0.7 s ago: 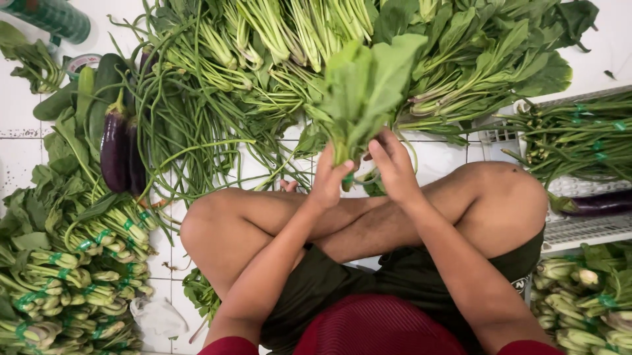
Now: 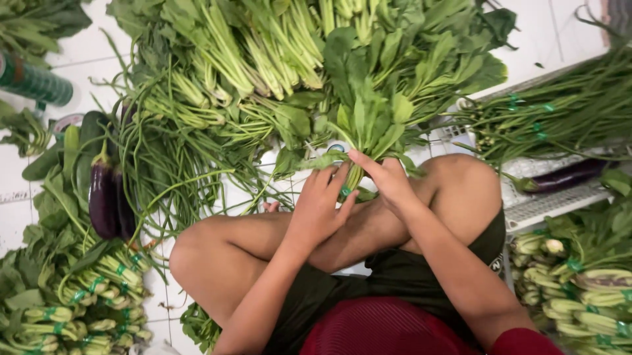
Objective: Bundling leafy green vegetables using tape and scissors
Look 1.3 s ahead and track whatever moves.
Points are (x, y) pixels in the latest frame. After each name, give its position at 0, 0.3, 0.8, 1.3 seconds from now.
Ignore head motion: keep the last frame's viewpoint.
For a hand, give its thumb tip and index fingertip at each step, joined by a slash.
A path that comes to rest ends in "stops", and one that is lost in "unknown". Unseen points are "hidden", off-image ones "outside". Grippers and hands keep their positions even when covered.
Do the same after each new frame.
taped bunch of leafy greens: (367, 133) (391, 146) (503, 181) outside
left hand: (357, 193)/(350, 162) (383, 215)/(366, 182) (463, 259)/(449, 232) (595, 314)/(609, 284)
right hand: (348, 150)/(350, 156) (380, 169)/(377, 156) (480, 227)/(485, 245) outside

